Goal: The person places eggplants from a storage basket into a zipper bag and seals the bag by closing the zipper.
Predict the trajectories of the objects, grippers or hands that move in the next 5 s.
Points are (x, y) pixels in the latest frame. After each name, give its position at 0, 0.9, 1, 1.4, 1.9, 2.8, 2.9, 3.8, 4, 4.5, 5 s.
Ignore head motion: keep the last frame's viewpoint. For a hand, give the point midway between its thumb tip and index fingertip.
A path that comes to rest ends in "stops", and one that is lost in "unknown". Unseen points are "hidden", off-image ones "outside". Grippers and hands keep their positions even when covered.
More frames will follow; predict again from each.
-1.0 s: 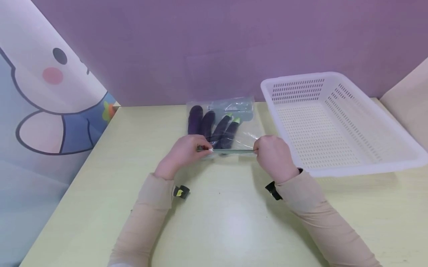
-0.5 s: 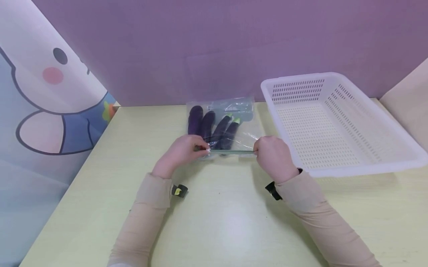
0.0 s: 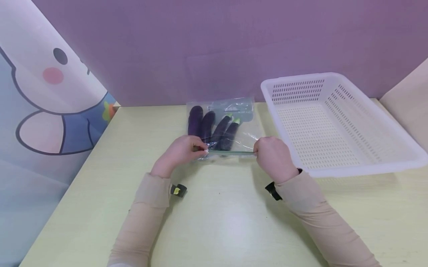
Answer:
left hand: (206, 152) (203, 153) (202, 153) (199, 154) (195, 154) (190, 154) (189, 154) (184, 154) (184, 154) (182, 154) (180, 154)

